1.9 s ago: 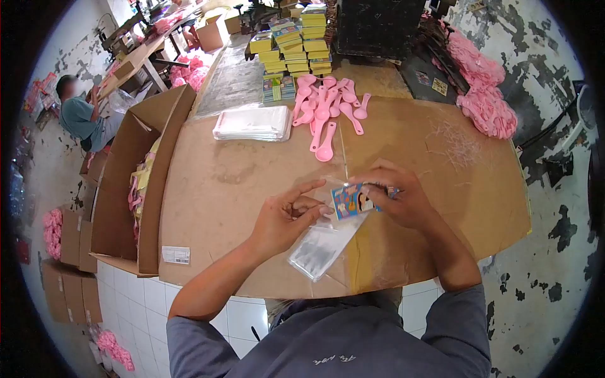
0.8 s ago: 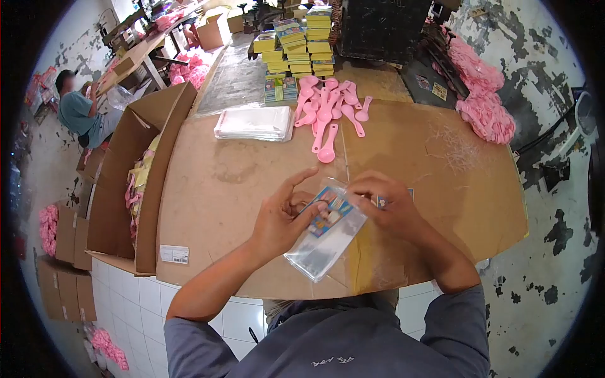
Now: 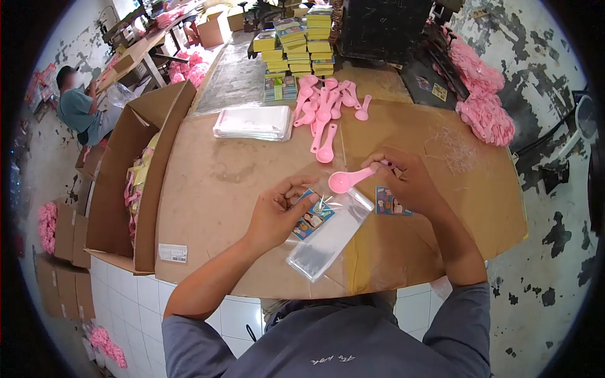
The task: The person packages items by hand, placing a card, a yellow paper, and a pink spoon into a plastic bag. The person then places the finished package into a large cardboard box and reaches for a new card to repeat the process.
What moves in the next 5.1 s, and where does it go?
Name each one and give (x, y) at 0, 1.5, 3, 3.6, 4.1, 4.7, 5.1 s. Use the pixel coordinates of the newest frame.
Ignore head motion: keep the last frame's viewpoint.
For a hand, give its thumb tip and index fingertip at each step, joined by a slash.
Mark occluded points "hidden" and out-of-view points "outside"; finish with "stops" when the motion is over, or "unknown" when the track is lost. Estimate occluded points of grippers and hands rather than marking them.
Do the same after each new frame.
blue picture card with yellow back: (310, 216) hidden (322, 228) (329, 218) (334, 217) (338, 220) (335, 207)
clear plastic bag: (312, 214) (348, 220) (322, 217) (330, 212) (334, 215) (338, 218) (335, 207)
pink plastic spoon: (352, 178) (356, 224) (320, 229) (329, 218) (334, 218) (337, 221) (335, 209)
left hand: (314, 198)/(315, 181) (327, 228)/(332, 185) (317, 198)/(321, 182) (315, 198)/(323, 189) (313, 201)/(320, 191) (316, 203)/(323, 194) (315, 199)/(317, 177)
right hand: (378, 167)/(372, 166) (367, 206)/(355, 196) (476, 155)/(473, 136) (342, 199)/(334, 188) (352, 194)/(343, 191) (353, 200)/(346, 193) (351, 211)/(343, 194)

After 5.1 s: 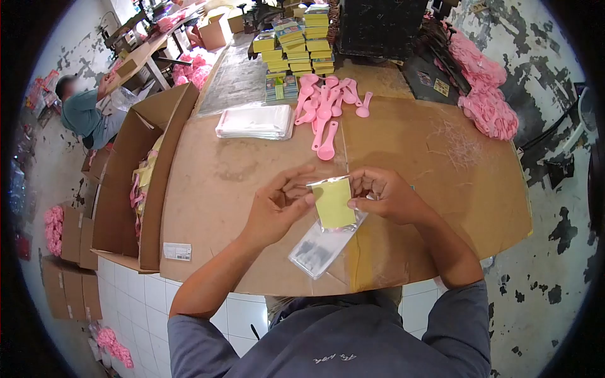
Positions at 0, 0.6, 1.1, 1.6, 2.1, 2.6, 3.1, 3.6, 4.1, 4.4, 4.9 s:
blue picture card with yellow back: (334, 203) (143, 172) hidden hidden hidden hidden hidden hidden hidden hidden hidden
clear plastic bag: (334, 203) (143, 170) hidden hidden hidden hidden hidden hidden hidden hidden hidden
blue picture card with yellow back: hidden (395, 198) (396, 193) (369, 183) (325, 193) (297, 220) (302, 215) (309, 231) (303, 242) (305, 242) (309, 242)
clear plastic bag: hidden (331, 230) (327, 223) (333, 216) (327, 209) (312, 215) (314, 216) (320, 225) (320, 232) (343, 205) (332, 210)
pink plastic spoon: (329, 143) (329, 143) (329, 143) (329, 143) (329, 143) (330, 151) (348, 181) (345, 203) (317, 235) (352, 202) (337, 207)
left hand: (314, 195)/(316, 173) (220, 154)/(231, 137) (329, 203)/(325, 193) (331, 207)/(329, 180) (326, 204)/(322, 173) (313, 195)/(315, 178) (318, 200)/(320, 185) (325, 210)/(329, 198) (321, 210)/(332, 198) (320, 212)/(328, 180) (328, 206)/(335, 185)
right hand: (351, 207)/(343, 190) (403, 197)/(398, 174) (400, 190)/(401, 180) (371, 180)/(368, 170) (358, 189)/(353, 177) (341, 152)/(329, 146) (363, 183)/(353, 175) (352, 199)/(340, 190) (342, 213)/(328, 202) (361, 186)/(354, 175) (344, 189)/(336, 174)

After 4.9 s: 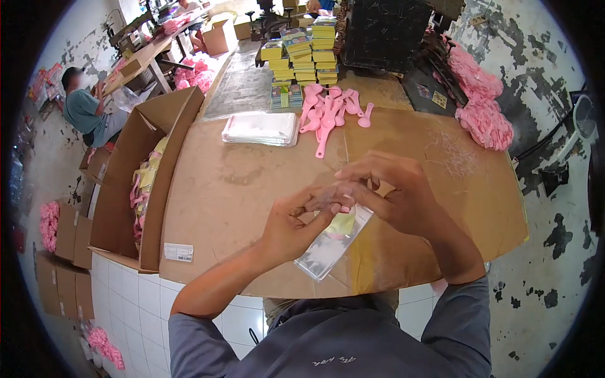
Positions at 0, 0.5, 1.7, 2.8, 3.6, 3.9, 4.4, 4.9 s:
blue picture card with yellow back: (341, 222) (326, 239) (325, 220) (340, 217) (339, 219) (334, 205) (131, 157) hidden
clear plastic bag: (338, 212) (326, 232) (325, 208) (340, 216) (339, 217) (334, 204) (132, 154) hidden
pink plastic spoon: (344, 209) hidden (326, 218) (341, 217) (341, 218) (335, 205) (137, 141) hidden
left hand: (335, 208)/(341, 188) (328, 211)/(326, 185) (319, 189)/(322, 182) (316, 202)/(323, 194) (318, 201)/(323, 194) (318, 191)/(323, 183) (147, 167)/(163, 153) (272, 102)/(274, 84)
right hand: (352, 191)/(345, 177) (338, 199)/(338, 184) (340, 208)/(332, 191) (353, 194)/(345, 190) (353, 201)/(345, 184) (350, 211)/(340, 185) (399, 191)/(392, 179) (385, 191)/(384, 184)

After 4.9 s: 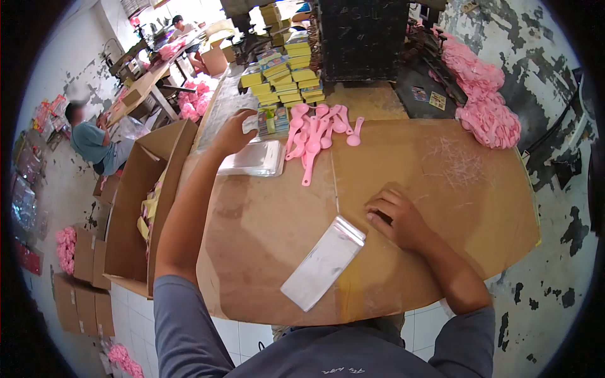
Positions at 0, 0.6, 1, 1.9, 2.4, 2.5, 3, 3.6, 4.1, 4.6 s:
stack of blue picture cards: (264, 123) (265, 121) (263, 122) (254, 124) (235, 122) (233, 121) (359, 203) (376, 192) (388, 195) (384, 200)
left hand: (254, 131)/(255, 113) (264, 133)/(267, 111) (267, 136)/(263, 113) (252, 137)/(248, 116) (227, 138)/(225, 115) (224, 139)/(223, 112) (336, 219)/(355, 181) (365, 210)/(362, 170) (330, 222)/(324, 194) (323, 245)/(319, 235)
right hand: (372, 218)/(371, 211) (370, 214)/(369, 208) (371, 212)/(368, 207) (371, 215)/(369, 209) (372, 215)/(371, 210) (371, 216)/(370, 210) (371, 199)/(369, 185) (385, 195)/(384, 181) (398, 194)/(394, 179) (398, 195)/(397, 182)

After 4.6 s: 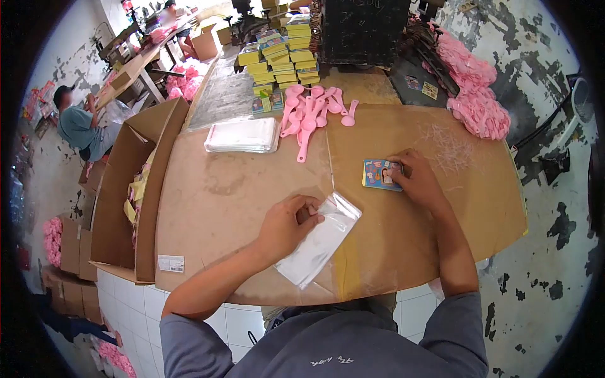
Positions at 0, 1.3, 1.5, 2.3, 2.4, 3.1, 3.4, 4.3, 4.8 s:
blue picture card with yellow back: (381, 173) (341, 247) (344, 234) (327, 211) (320, 200) (300, 219) (300, 214) (307, 242) (308, 237)
clear plastic bag: (316, 237) (309, 238) (313, 215) (315, 226) (312, 220) (303, 218) (303, 214) (311, 239) (329, 213)
pink plastic spoon: (350, 115) (350, 115) (350, 115) (350, 115) (350, 115) (353, 127) (345, 143) (309, 238) (345, 201)
left hand: (320, 220)/(316, 210) (310, 210)/(309, 205) (302, 200)/(303, 195) (316, 214)/(311, 183) (311, 206)/(304, 177) (301, 198)/(306, 188) (300, 194)/(304, 182) (314, 217)/(324, 207) (319, 227)/(326, 189)
right hand: (393, 173)/(392, 162) (355, 238)/(343, 232) (357, 228)/(347, 220) (331, 206)/(326, 195) (337, 184)/(335, 175) (362, 124)/(355, 116) (362, 144)/(358, 142) (346, 204)/(309, 178) (352, 194)/(340, 185)

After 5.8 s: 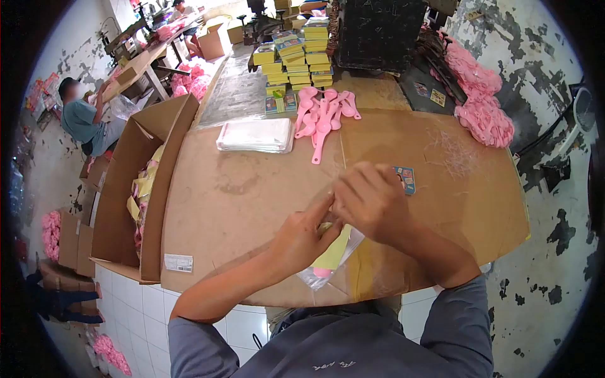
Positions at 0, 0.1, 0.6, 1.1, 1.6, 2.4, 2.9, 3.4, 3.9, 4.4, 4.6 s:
blue picture card with yellow back: (333, 248) (331, 245) (326, 232) (327, 231) (340, 233) (342, 217) (341, 215) (340, 218) (336, 208) (139, 147) hidden
clear plastic bag: (330, 246) (330, 242) (326, 219) (327, 221) (341, 224) (342, 213) (341, 215) (340, 218) (336, 208) (139, 143) hidden
pink plastic spoon: (322, 269) (321, 268) (329, 254) (328, 233) (341, 232) (344, 218) (343, 217) (343, 220) (339, 210) (143, 120) hidden
left hand: (338, 220)/(337, 189) (337, 222)/(337, 192) (328, 208)/(330, 190) (326, 202)/(328, 195) (328, 206)/(335, 204) (326, 205)/(330, 193) (315, 202)/(324, 191) (320, 202)/(324, 197) (318, 193)/(317, 179) (160, 150)/(181, 130) (313, 193)/(308, 187)
right hand: (342, 199)/(343, 187) (357, 175)/(362, 164) (456, 135)/(453, 119) (340, 212)/(334, 188) (354, 187)/(356, 181) (354, 199)/(350, 193) (359, 196)/(353, 192) (358, 201)/(353, 196) (350, 214)/(343, 198) (407, 166)/(407, 151) (402, 182)/(400, 167)

